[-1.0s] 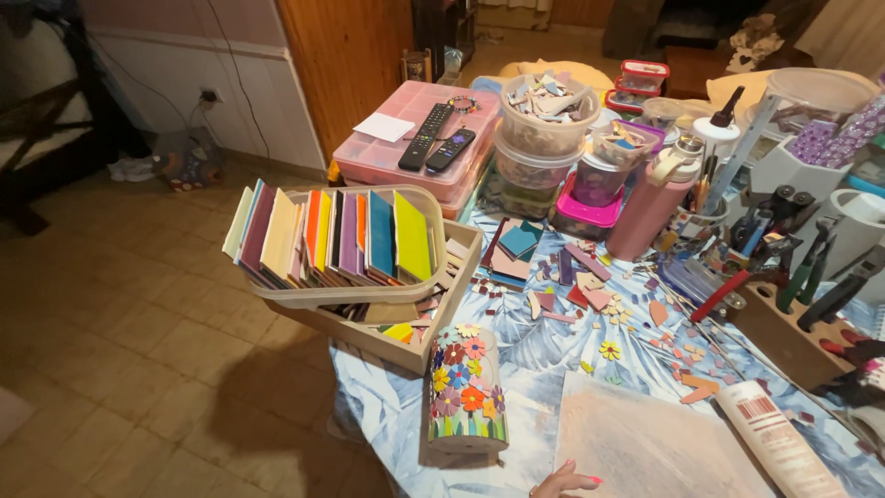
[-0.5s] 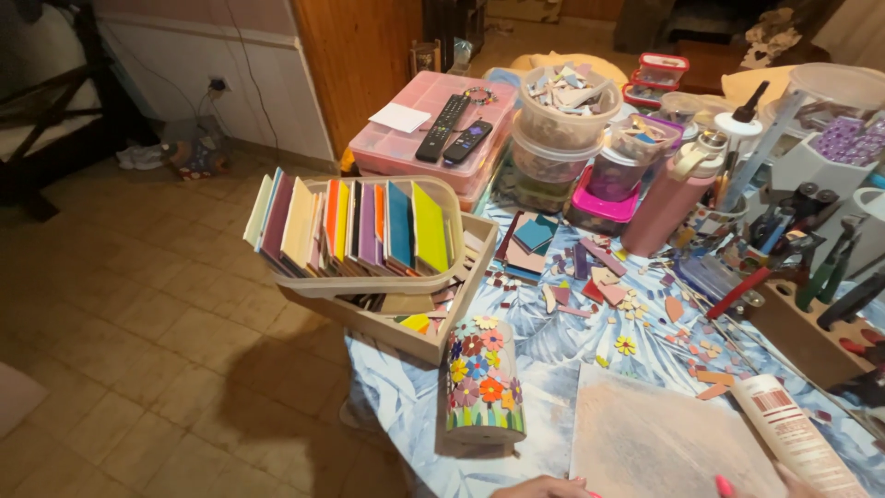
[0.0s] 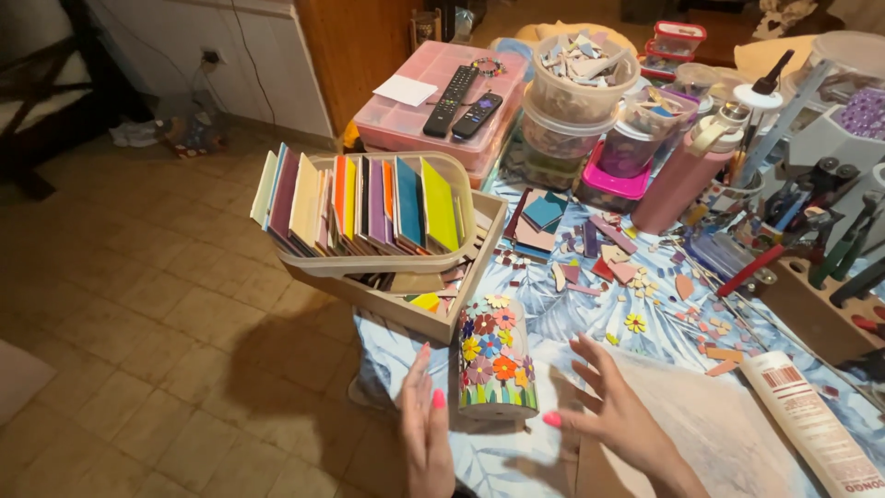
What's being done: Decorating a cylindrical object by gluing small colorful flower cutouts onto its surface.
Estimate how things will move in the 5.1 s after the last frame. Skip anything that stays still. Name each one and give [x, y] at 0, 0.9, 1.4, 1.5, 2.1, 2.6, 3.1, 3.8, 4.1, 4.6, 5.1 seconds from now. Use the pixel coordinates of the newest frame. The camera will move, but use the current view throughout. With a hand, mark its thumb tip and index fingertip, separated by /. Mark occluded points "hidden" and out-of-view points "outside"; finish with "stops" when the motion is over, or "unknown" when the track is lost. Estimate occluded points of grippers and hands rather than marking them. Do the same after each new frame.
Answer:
left hand: [438, 397]/[429, 357] [499, 392]/[485, 342] [512, 388]/[498, 342] [517, 393]/[499, 341] [517, 403]/[495, 347] [517, 406]/[492, 348] [516, 402]/[498, 360] [518, 401]/[504, 358] stops
right hand: [551, 412]/[579, 336] [557, 356]/[557, 330] [546, 344]/[540, 338] [542, 345]/[536, 341] [538, 354]/[533, 351] [534, 352]/[529, 354] [530, 358]/[526, 352] [531, 359]/[521, 349] [532, 360]/[522, 349] [530, 357]/[523, 346] [522, 356]/[520, 346]

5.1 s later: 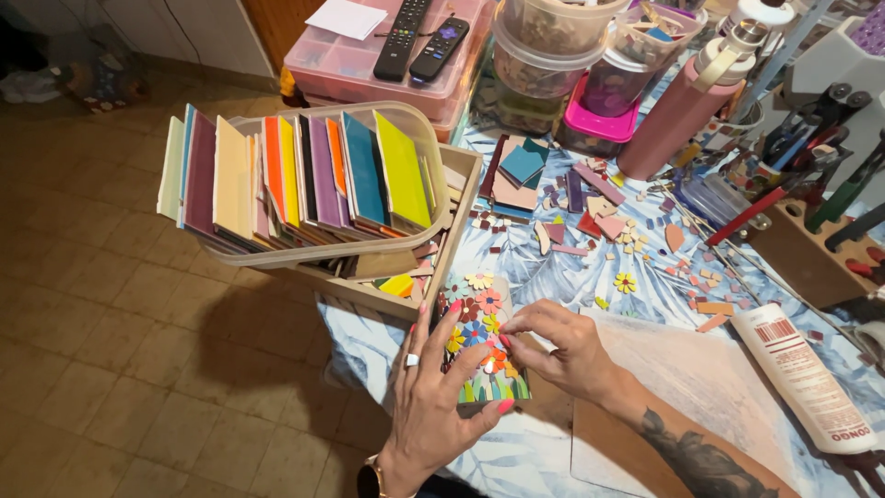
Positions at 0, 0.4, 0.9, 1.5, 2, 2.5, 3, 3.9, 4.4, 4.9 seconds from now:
left hand: [512, 400]/[493, 347] [511, 399]/[491, 350] [514, 399]/[492, 350] [513, 398]/[491, 350] [512, 398]/[492, 349] [513, 397]/[492, 350] [513, 396]/[488, 343] [532, 411]/[496, 323] [533, 412]/[499, 321] [526, 416]/[495, 338]

